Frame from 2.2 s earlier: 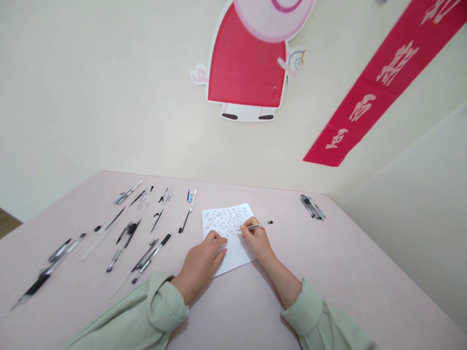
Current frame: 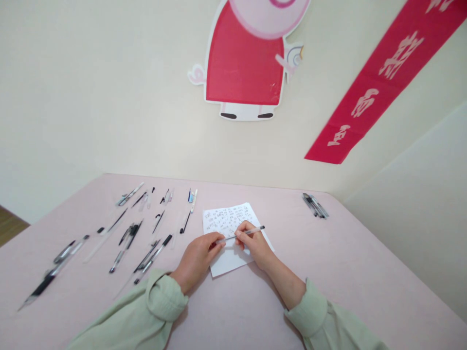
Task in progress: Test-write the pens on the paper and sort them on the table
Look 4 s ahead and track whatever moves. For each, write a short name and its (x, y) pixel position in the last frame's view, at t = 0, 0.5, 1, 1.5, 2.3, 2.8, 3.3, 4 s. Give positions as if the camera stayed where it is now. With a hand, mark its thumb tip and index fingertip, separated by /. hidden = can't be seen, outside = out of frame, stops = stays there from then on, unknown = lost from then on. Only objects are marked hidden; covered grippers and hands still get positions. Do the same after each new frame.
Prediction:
clear pen with black end: (244, 233) (242, 234) (240, 234) (238, 231) (221, 231) (249, 211) (254, 211) (306, 217)
left hand: (224, 244)/(226, 245) (226, 246)/(228, 250) (226, 246)/(228, 252) (223, 239)/(225, 242) (213, 226)/(211, 228) (230, 253)/(231, 238) (230, 267)/(237, 252) (231, 266)/(237, 251)
right hand: (236, 232)/(239, 237) (235, 233)/(238, 237) (234, 234)/(237, 238) (236, 230)/(235, 232) (235, 235)/(232, 233) (258, 218)/(255, 219) (264, 217)/(261, 217) (311, 224)/(313, 224)

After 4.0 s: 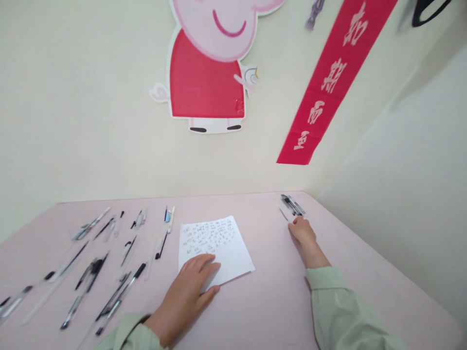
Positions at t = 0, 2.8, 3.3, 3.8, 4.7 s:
clear pen with black end: (286, 218) (284, 207) stops
right hand: (291, 224)/(294, 224) (291, 212)/(291, 213) stops

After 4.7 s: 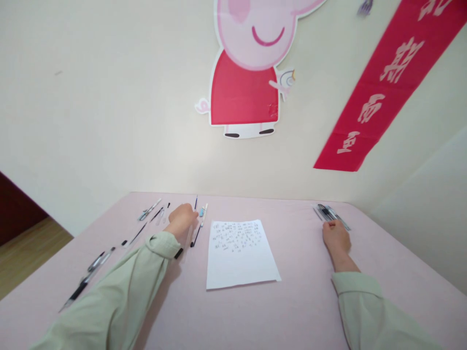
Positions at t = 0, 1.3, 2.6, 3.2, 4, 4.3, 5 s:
thin dark blue pen refill: hidden (236, 234) hidden (245, 224) (242, 229) (243, 227) (247, 224)
right hand: (326, 223)/(327, 225) (325, 223)/(325, 223) (240, 244)/(237, 245) (251, 212)/(251, 214) (246, 219)/(248, 223) (239, 226)/(241, 230) (242, 228)/(243, 229)

